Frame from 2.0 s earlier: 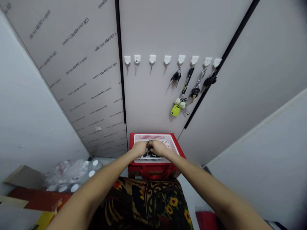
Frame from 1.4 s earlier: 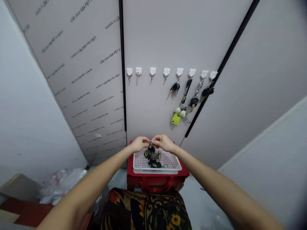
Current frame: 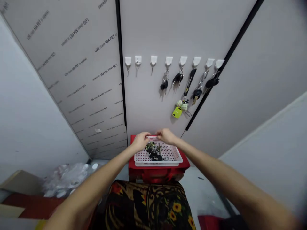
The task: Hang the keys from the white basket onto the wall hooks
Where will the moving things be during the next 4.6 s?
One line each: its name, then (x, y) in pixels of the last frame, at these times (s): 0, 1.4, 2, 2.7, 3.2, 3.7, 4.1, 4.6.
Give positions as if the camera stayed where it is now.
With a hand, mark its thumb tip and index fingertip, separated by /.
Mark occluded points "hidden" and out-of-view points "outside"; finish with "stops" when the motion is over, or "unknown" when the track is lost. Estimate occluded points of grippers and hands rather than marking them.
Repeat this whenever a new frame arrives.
large bunch of brass and black keys: (151, 148) (155, 148) (152, 133) (151, 79) (151, 85) stops
key with black and red oval fob: hidden hidden (153, 155) (153, 155) (153, 155) (153, 154) (151, 146) (139, 79)
left hand: (149, 139)/(151, 135) (150, 150)/(153, 144) (151, 125)/(153, 126) (150, 83)/(153, 75) (145, 100)/(147, 94) (150, 157)/(151, 156) (149, 149)/(153, 146) (139, 77)/(137, 76)
right hand: (159, 136)/(155, 136) (160, 144)/(157, 144) (157, 124)/(156, 125) (153, 68)/(152, 68) (157, 88)/(155, 84) (155, 156)/(156, 154) (153, 147)/(153, 150) (140, 69)/(140, 73)

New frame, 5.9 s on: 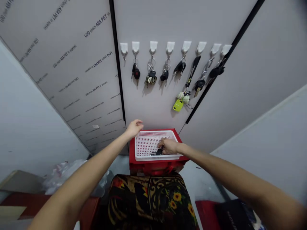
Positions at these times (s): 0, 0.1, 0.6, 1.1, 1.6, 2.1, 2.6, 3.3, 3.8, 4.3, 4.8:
black keys on a silver carabiner: (159, 151) (158, 150) (152, 137) (140, 121) (127, 113) (116, 61) (119, 72) (123, 68) (123, 68) (122, 68) (125, 67)
left hand: (143, 126)/(143, 123) (145, 131)/(146, 128) (154, 143)/(156, 139) (143, 117)/(142, 120) (129, 108)/(127, 106) (122, 66)/(126, 70) (126, 66)/(128, 71) (128, 90)/(125, 85) (185, 71)/(163, 36) (130, 74)/(121, 64) (127, 70)/(128, 73)
right hand: (164, 152)/(159, 150) (163, 151)/(159, 149) (155, 138)/(156, 136) (145, 128)/(146, 124) (138, 109)/(137, 110) (123, 57)/(120, 57) (126, 62)/(121, 61) (159, 95)/(159, 84) (185, 67)/(213, 28) (156, 70)/(159, 66) (155, 57)/(152, 63)

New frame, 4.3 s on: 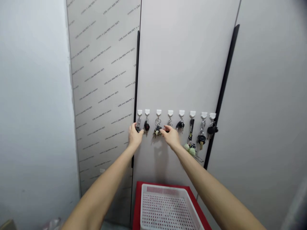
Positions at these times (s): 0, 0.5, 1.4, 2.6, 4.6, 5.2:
large bunch of brass and black keys: (157, 130) (158, 129) (165, 181) (170, 214) stops
black keys on a silver carabiner: (138, 127) (140, 126) (159, 184) (147, 201) stops
fan of black-headed keys on a ring: (180, 125) (180, 125) (180, 125) (180, 125) (174, 181) hidden
left hand: (143, 130)/(137, 123) (141, 126)/(141, 127) (160, 177)/(160, 182) (155, 132)/(155, 135) unknown
right hand: (161, 130)/(163, 126) (160, 120)/(158, 122) (166, 170)/(164, 174) (177, 158)/(173, 157) (182, 173)/(187, 177) unknown

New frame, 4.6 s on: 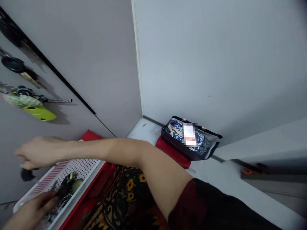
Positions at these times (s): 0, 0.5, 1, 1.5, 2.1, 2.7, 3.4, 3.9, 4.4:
lanyard keychain with neon green tag: (28, 102) (28, 102) (28, 102) (28, 99) (19, 98) outside outside outside (15, 153)

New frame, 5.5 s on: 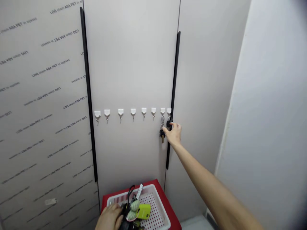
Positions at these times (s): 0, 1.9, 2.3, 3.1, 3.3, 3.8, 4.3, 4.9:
black and brass keys on a long clasp: (163, 132) (166, 123) (167, 109) (142, 192) (145, 201) hidden hidden hidden
bunch of chunky black keys: (169, 124) (173, 122) (171, 106) (145, 183) (148, 195) (149, 196) stops
right hand: (164, 128)/(169, 124) (170, 121)/(169, 122) (170, 102)/(168, 103) (142, 189)/(141, 192) (143, 200)/(142, 203) (148, 205)/(141, 195) (147, 143)/(145, 163) (128, 156)/(130, 173)

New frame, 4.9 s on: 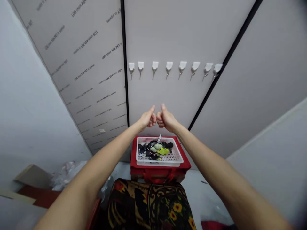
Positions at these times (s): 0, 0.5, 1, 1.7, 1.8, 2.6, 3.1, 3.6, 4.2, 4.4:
black keys on a silver carabiner: (142, 149) (142, 149) (144, 150) (142, 143) (142, 140) (133, 121) (130, 84) (132, 90) stops
left hand: (153, 108)/(155, 123) (140, 149)/(142, 150) (143, 148)/(142, 148) (141, 142)/(139, 141) (140, 139)/(139, 139) (136, 112)/(139, 112) (130, 76)/(132, 80) (131, 86)/(133, 92) (145, 145)/(148, 141) (151, 152)/(154, 151)
right hand: (162, 106)/(161, 120) (148, 145)/(147, 147) (149, 145)/(149, 148) (147, 149)/(147, 150) (144, 148)/(146, 149) (137, 110)/(139, 112) (131, 76)/(130, 74) (135, 92)/(133, 88) (158, 145)/(156, 145) (161, 139)/(158, 140)

